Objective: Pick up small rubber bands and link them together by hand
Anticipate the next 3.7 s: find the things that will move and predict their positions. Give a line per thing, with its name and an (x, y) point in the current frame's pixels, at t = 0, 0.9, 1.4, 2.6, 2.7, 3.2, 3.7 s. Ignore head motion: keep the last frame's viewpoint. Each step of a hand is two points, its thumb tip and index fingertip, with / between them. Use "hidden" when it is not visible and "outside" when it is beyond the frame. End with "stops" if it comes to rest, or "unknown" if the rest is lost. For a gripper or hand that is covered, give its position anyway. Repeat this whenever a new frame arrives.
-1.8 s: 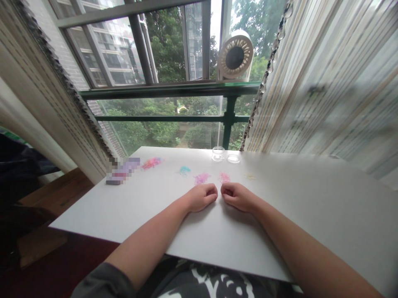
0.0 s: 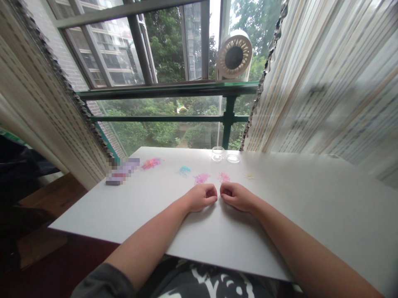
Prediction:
small yellow linked rubber bands: (219, 197) (218, 194) (217, 188) (251, 175) (251, 175) hidden hidden
left hand: (216, 199)/(216, 199) (214, 193)/(213, 193) (215, 187)/(215, 188) (214, 192)/(213, 193) (213, 192)/(213, 192) (187, 177)/(186, 177) (165, 172)/(157, 167)
right hand: (225, 197)/(224, 199) (225, 197)/(223, 198) (222, 194)/(220, 191) (255, 174)/(253, 175) (256, 174)/(253, 174) (232, 181)/(231, 184) (222, 193)/(223, 197)

